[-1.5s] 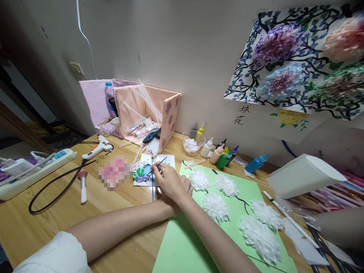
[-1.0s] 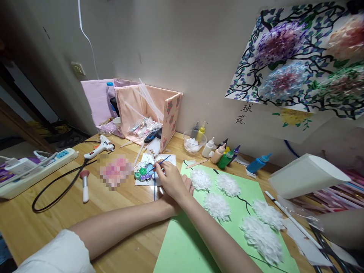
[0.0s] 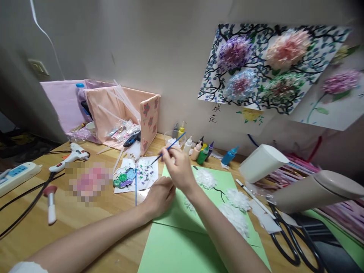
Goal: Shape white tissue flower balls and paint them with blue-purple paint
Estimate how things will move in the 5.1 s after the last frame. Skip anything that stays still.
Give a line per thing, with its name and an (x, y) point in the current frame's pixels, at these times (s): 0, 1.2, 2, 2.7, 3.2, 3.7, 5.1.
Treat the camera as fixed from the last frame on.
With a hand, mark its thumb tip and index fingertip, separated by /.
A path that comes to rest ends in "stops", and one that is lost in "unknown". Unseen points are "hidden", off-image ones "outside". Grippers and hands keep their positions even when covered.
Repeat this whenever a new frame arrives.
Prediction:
thin blue paintbrush: (167, 149) (200, 168) (201, 167) (201, 166) (202, 166) (201, 167) (200, 169)
left hand: (176, 187)/(177, 192) (180, 195)/(183, 193) stops
right hand: (164, 151)/(159, 159) (197, 169)/(193, 172) (199, 168)/(195, 171) (199, 167)/(195, 169) (199, 166)/(196, 170) (199, 167)/(195, 170) (197, 171)/(193, 172)

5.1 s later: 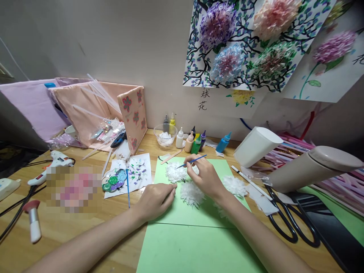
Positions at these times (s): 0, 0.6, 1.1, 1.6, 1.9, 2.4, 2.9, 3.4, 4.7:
thin blue paintbrush: (191, 162) (193, 162) (173, 163) (142, 178) (139, 179) (135, 179) (134, 179) (153, 163) (191, 156)
left hand: (173, 193)/(177, 191) (174, 193)/(178, 191) (167, 193)/(165, 197) (93, 177)/(97, 180) (98, 177)/(100, 183) (102, 180)/(107, 179) (102, 181)/(105, 185) (101, 184)/(107, 177) (175, 191)/(175, 196)
right hand: (188, 164)/(184, 166) (189, 164)/(185, 164) (169, 164)/(161, 165) (137, 179)/(130, 179) (136, 180)/(129, 182) (133, 180)/(128, 182) (132, 179)/(127, 183) (146, 163)/(139, 165) (187, 156)/(183, 162)

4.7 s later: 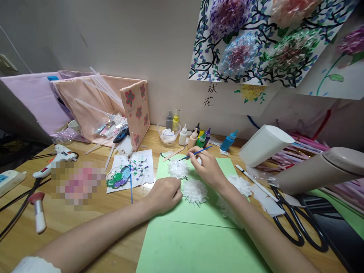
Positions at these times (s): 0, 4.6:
thin blue paintbrush: (195, 154) (128, 170)
right hand: (191, 154)/(187, 160) (126, 170)/(124, 175)

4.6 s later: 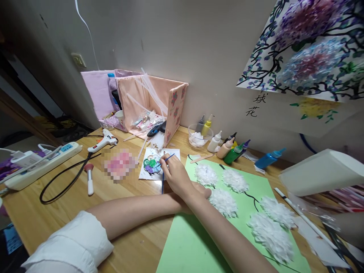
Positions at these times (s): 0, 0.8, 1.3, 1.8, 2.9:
thin blue paintbrush: (163, 162) (226, 152) (225, 152) (228, 152) (230, 151)
right hand: (162, 161)/(159, 165) (224, 149)/(222, 160) (221, 151)/(219, 162) (224, 150)/(221, 161) (227, 150)/(224, 160)

